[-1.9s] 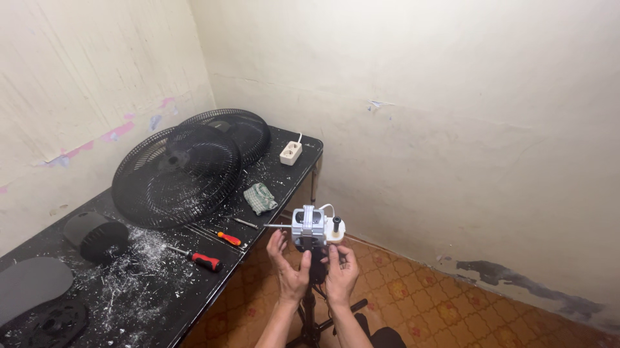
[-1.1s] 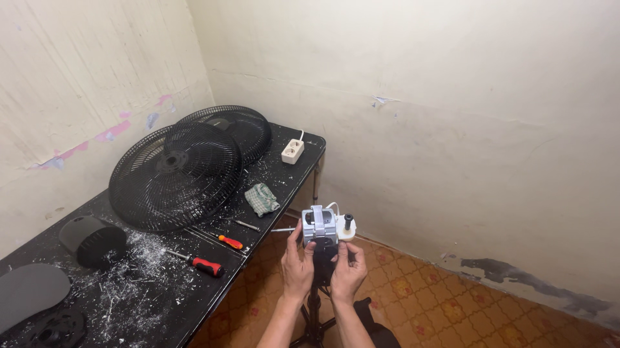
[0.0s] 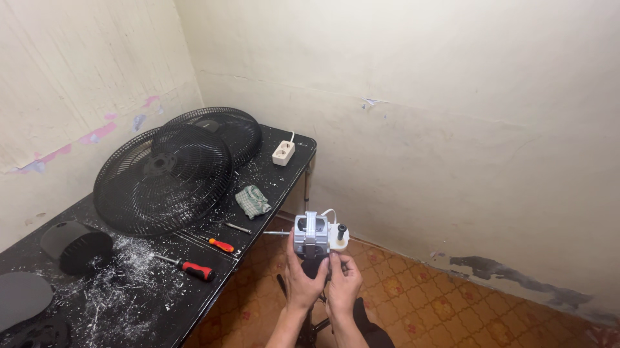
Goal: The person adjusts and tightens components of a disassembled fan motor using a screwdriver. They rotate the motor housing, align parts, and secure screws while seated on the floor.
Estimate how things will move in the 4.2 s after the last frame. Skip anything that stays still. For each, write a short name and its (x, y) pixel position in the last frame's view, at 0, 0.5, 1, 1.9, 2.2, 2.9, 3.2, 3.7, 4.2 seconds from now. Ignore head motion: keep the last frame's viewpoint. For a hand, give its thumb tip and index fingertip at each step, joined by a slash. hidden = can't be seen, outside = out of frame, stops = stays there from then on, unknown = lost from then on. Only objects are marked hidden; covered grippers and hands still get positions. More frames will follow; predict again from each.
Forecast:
left hand: (327, 259)/(290, 231) (331, 258)/(299, 247) (330, 251)/(312, 227) (332, 252)/(333, 223) (331, 250)/(333, 223) (331, 250)/(330, 223) (328, 250)/(331, 222) (222, 251)/(227, 243) (208, 248)/(221, 240)
right hand: (335, 252)/(331, 255) (336, 253)/(334, 254) (339, 249)/(336, 250) (340, 247)/(338, 247) (340, 246)/(340, 245) (337, 256)/(336, 249) stops

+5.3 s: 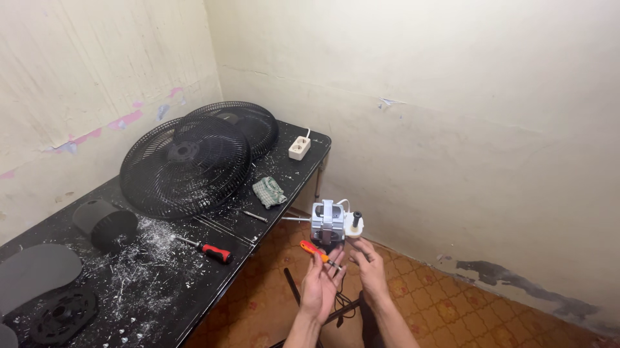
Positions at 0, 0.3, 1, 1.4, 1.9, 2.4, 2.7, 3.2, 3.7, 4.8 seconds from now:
small red and orange screwdriver: (316, 252) (323, 251) (322, 250) (324, 248) (381, 247) (369, 249) (364, 241) stops
left hand: (314, 256)/(326, 244) (319, 252)/(338, 240) (315, 248)/(336, 236) (320, 246)/(337, 237) (301, 247)/(327, 247) (305, 247)/(323, 247) (306, 248)/(322, 247) (306, 248)/(323, 247) (306, 248)/(324, 247) (328, 248)/(327, 246)
right hand: (354, 253)/(348, 242) (353, 249)/(349, 239) (356, 254)/(356, 238) (334, 260)/(333, 246) (401, 239)/(390, 239) (366, 258)/(364, 240) (364, 248)/(362, 237) stops

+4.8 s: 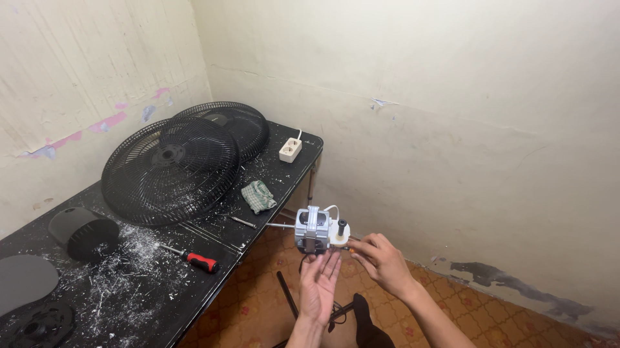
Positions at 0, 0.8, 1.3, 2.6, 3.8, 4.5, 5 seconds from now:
left hand: (317, 257)/(316, 255) (343, 250)/(334, 245) (339, 246)/(330, 241) (338, 245)/(328, 240) stops
right hand: (353, 256)/(350, 243) (353, 248)/(357, 246) (380, 260)/(376, 251) (375, 253)/(374, 235) (377, 242)/(369, 253) (376, 243)/(366, 250) (375, 249)/(368, 245)

